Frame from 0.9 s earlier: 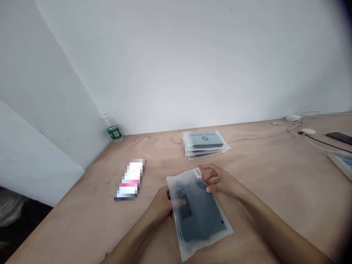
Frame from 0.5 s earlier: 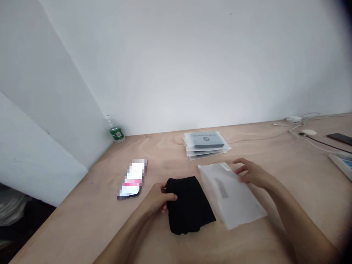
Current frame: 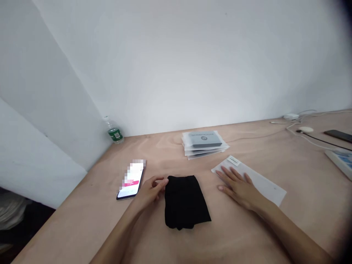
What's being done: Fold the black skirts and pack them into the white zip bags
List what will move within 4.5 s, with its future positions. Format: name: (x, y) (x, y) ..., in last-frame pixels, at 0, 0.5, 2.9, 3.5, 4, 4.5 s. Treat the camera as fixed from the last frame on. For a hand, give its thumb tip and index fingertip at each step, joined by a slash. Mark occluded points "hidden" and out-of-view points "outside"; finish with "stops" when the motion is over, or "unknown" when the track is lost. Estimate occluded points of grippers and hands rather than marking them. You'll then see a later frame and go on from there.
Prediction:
black skirt: (186, 202) (189, 201) (200, 225) (201, 221) (200, 217) (200, 217)
frosted white zip bag: (249, 183) (257, 181) (257, 181) (257, 181) (256, 179) (267, 180)
left hand: (167, 179)/(166, 179) (168, 204)/(184, 200) unknown
right hand: (221, 185)/(217, 172) (218, 203)/(204, 186) (261, 221)/(242, 212) (214, 187)/(211, 173) (228, 185)/(230, 170) (231, 171)/(229, 164)

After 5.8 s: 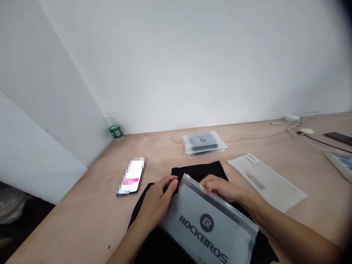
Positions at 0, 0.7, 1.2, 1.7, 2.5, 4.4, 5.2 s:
black skirt: hidden hidden hidden (208, 215) (176, 205) (191, 219) (198, 210)
frosted white zip bag: (208, 224) (194, 224) (192, 197) (210, 214) hidden (267, 179) (267, 179)
left hand: (175, 180)/(177, 181) (168, 183)/(165, 195) (163, 202)/(163, 203) (193, 217)/(192, 202) (161, 202)/(168, 189) unknown
right hand: (206, 190)/(210, 193) (208, 192)/(214, 197) (223, 183)/(210, 181) (220, 217)/(210, 204) unknown

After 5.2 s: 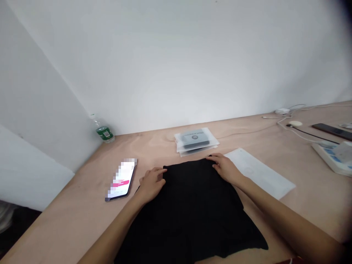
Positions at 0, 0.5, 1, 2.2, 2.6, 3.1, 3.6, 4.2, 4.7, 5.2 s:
frosted white zip bag: (196, 139) (196, 139) (196, 139) (196, 139) (196, 139) (194, 160) (188, 218) (193, 246) (171, 225) (197, 199)
left hand: (163, 180)/(169, 171) (149, 205)/(154, 197) unknown
right hand: (215, 165)/(206, 158) (226, 189)/(224, 183) (252, 217)/(246, 227) (204, 217)/(203, 191) (200, 160)/(198, 160) unknown

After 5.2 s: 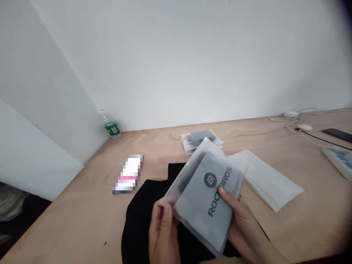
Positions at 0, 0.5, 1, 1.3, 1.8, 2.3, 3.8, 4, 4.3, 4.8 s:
black skirt: hidden (204, 208) (169, 190) (175, 191) (196, 204) (198, 214) (193, 206) (193, 205) (194, 206) (194, 212)
frosted white zip bag: (206, 194) (206, 205) (277, 173) (266, 177) (272, 175) stops
left hand: (161, 197)/(165, 193) (199, 214)/(199, 202) (158, 197)/(161, 183) (155, 209)/(181, 190) (195, 210)/(196, 194) (177, 219)/(176, 199) (174, 165)/(172, 173) (171, 167)/(168, 173) (160, 189)/(159, 189) unknown
right hand: (222, 188)/(213, 179) (223, 195)/(212, 193) (276, 148)/(272, 155) (257, 157)/(259, 154) (207, 197)/(203, 179) (230, 193)/(228, 175) (220, 163)/(219, 156) (223, 165)/(222, 159) (236, 192)/(235, 186) (257, 206)/(251, 216)

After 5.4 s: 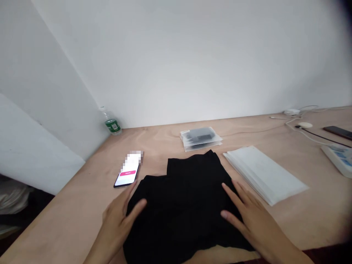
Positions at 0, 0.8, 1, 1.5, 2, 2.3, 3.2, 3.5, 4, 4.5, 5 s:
black skirt: (190, 207) (195, 206) (194, 202) (193, 199) (194, 231) stops
black skirt: hidden hidden hidden hidden hidden hidden (178, 207) (179, 175) (209, 184) (190, 185) (174, 185)
frosted white zip bag: (201, 136) (201, 136) (201, 136) (201, 136) (200, 136) (192, 159) (181, 206) (181, 171) (209, 180) (212, 182) (261, 173)
left hand: (145, 203)/(138, 182) (192, 175)/(185, 160) (193, 180)/(184, 162) (200, 197)/(191, 170) (208, 217)/(207, 185) (185, 182)/(187, 163) (157, 165)/(155, 177) (145, 169)/(150, 172) (177, 185)/(175, 173) (185, 184)/(182, 182) (153, 187)/(169, 176)
right hand: (226, 211)/(224, 185) (212, 150)/(213, 152) (211, 156)/(212, 149) (205, 152)/(204, 148) (201, 136)/(199, 137) (204, 147)/(201, 149) (211, 183)/(218, 195) (232, 168)/(216, 169) (219, 181)/(212, 168) (236, 163)/(223, 163) (258, 150)/(263, 148)

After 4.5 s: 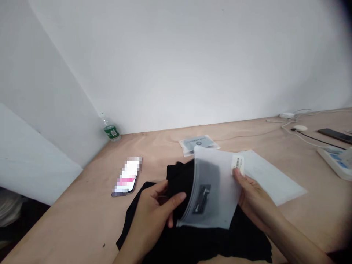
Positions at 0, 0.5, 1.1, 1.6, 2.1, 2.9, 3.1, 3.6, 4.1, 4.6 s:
black skirt: (190, 192) (174, 193) (194, 196) (201, 209) (194, 216) (197, 206) (194, 205) (193, 207) (194, 212) (194, 212)
frosted white zip bag: (212, 188) (261, 178) (268, 176) stops
left hand: (185, 192)/(182, 190) (153, 196)/(169, 184) (180, 199)/(194, 192) (202, 231)/(202, 208) (142, 216)/(138, 208) (180, 179)/(178, 179) (171, 169)/(168, 165) (156, 202)/(157, 194) (136, 230)/(136, 217) (166, 257)/(162, 209)
right hand: (235, 169)/(223, 169) (256, 154)/(261, 152) (212, 191)/(205, 175) (226, 192)/(220, 169) (241, 188)/(225, 169) (216, 159)/(225, 164) (213, 157)/(221, 161) (236, 199)/(223, 186) (257, 214)/(246, 207) (218, 242)/(210, 205)

